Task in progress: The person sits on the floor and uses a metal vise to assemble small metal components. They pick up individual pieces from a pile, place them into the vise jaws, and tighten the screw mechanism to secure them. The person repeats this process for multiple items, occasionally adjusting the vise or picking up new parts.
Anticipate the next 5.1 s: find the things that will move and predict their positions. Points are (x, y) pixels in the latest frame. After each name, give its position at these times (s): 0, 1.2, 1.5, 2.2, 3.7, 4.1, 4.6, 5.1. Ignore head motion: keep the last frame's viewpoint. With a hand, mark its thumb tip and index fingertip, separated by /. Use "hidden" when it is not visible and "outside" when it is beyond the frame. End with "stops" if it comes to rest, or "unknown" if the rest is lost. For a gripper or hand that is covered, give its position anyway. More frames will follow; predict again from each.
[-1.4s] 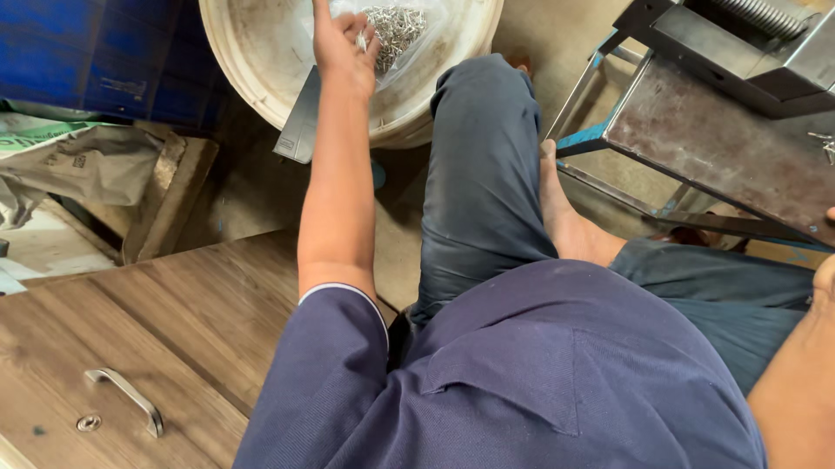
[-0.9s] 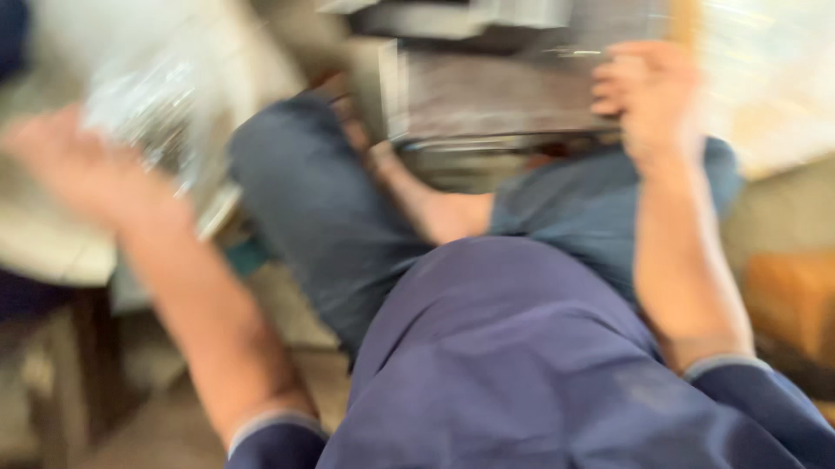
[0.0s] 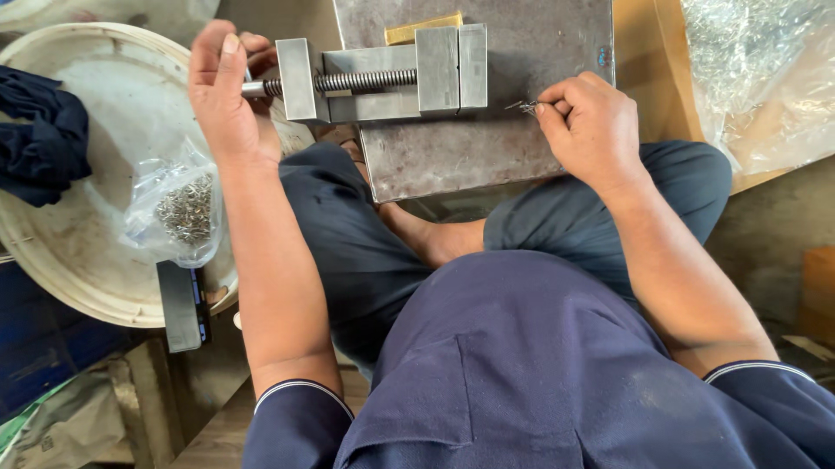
small bent metal pin: (530, 106) (533, 105) (532, 103) (538, 108) (532, 105) (523, 125) (518, 132) (512, 135)
left hand: (236, 49)/(228, 36) (238, 80)/(211, 51) (250, 99)/(214, 52) (283, 101)/(267, 81) (474, 170)/(470, 152) (519, 139)/(524, 124) (508, 137)/(505, 144) (500, 127)/(497, 150)
right hand: (541, 108)/(546, 101) (544, 104)/(549, 97) (543, 103)/(548, 98) (553, 106)/(561, 103) (547, 110)/(551, 108) (533, 124)/(539, 116) (517, 140)/(513, 119) (516, 134)/(520, 129)

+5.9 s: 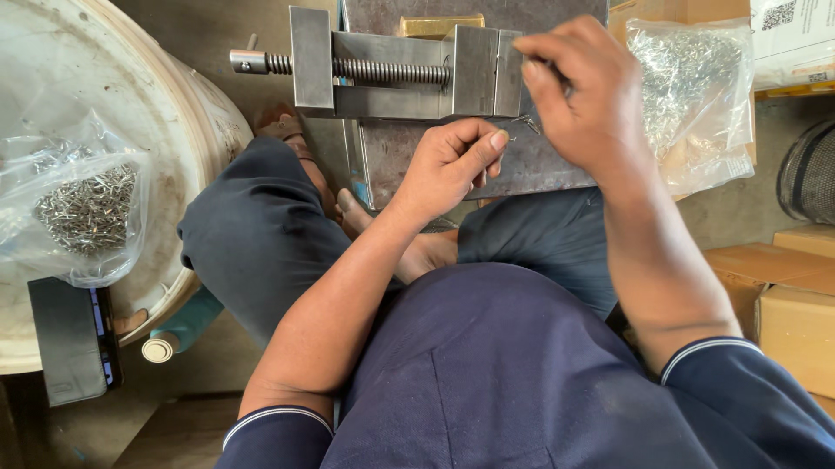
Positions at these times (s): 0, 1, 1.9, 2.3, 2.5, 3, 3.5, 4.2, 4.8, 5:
small bent metal pin: hidden hidden (532, 112) (537, 115) (527, 131) (534, 125) (514, 53) (501, 62) hidden hidden
small bent metal pin: hidden hidden hidden hidden hidden hidden hidden (544, 119) (540, 126) (526, 138)
left hand: (501, 134)/(505, 153) (510, 139)/(512, 151) (510, 139)/(509, 147) (521, 145)/(516, 147) (534, 148)/(528, 138) (529, 150)/(528, 148) (531, 157)/(526, 145) (523, 154)/(521, 145) (537, 160)/(527, 145) (537, 153)/(530, 148)
right hand: (535, 66)/(528, 49) (535, 48)/(540, 47) (555, 120)/(556, 111) (541, 115)/(548, 111) (537, 122)/(545, 123) (546, 122)/(546, 120) (531, 50)/(537, 51) (557, 123)/(561, 112) (548, 122)/(548, 122) (535, 132)/(537, 132)

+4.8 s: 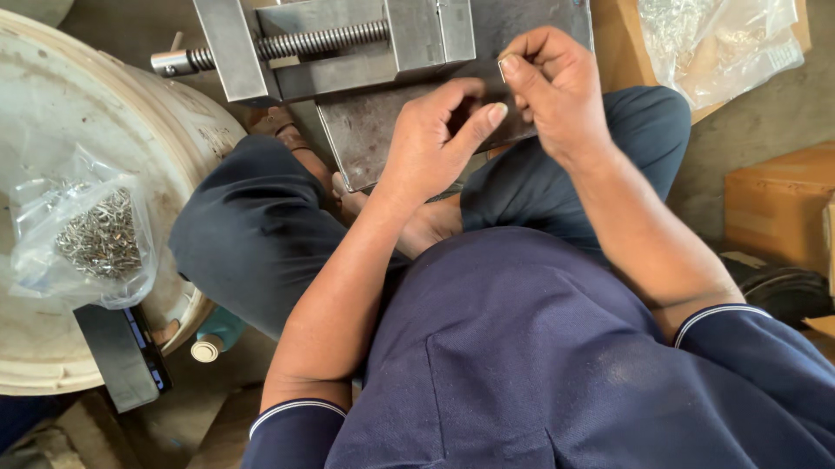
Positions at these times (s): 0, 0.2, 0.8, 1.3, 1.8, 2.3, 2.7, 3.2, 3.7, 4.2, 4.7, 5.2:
small bent metal pin: (502, 70) (484, 87) (488, 82) (475, 80) (478, 83) (478, 94) outside outside outside hidden hidden hidden
small bent metal pin: hidden hidden hidden hidden hidden hidden (448, 72) (461, 79) (466, 61) outside hidden hidden
left hand: (497, 111)/(487, 96) (495, 103)/(490, 98) (486, 96)/(501, 92) (472, 94)/(496, 102) (473, 99)/(488, 111) (467, 108)/(462, 107) (450, 83)/(458, 95) (455, 93)/(466, 110) (456, 96)/(468, 110) (472, 99)/(473, 107) (456, 90)/(461, 95) (464, 96)/(467, 100)
right hand: (509, 63)/(511, 64) (495, 78)/(499, 78) (500, 80)/(500, 78) (498, 86)/(500, 83) (500, 90)/(498, 86) (491, 89)/(498, 84) outside (478, 25)/(479, 9) (483, 51)/(486, 47) outside (521, 34)/(519, 28) (513, 50)/(508, 47)

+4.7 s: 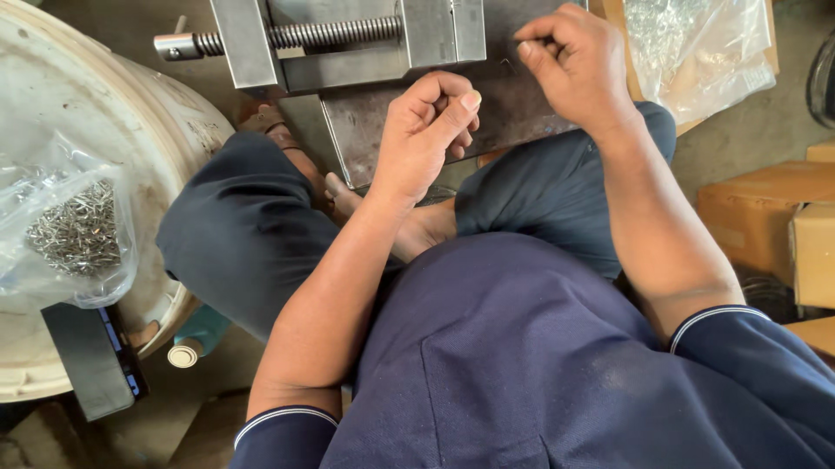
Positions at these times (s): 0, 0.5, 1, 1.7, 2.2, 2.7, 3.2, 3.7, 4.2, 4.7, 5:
small bent metal pin: (508, 61) (508, 59) (495, 83) (488, 103) (485, 106) (482, 24) (456, 1) outside outside outside hidden
left hand: (470, 95)/(473, 101) (477, 101)/(478, 106) (504, 121)/(510, 110) (491, 119)/(484, 133) (489, 132)/(472, 128) (492, 121)/(469, 124) (489, 124)/(468, 120) (490, 129)/(469, 123) (493, 129)/(472, 124) (482, 131)/(465, 120) (436, 126)/(422, 122)
right hand: (527, 47)/(526, 41) (520, 61)/(515, 58) (500, 81)/(500, 84) (498, 97)/(498, 94) (488, 111)/(497, 104) (497, 19)/(505, 18) outside outside outside outside (637, 64)/(637, 62)

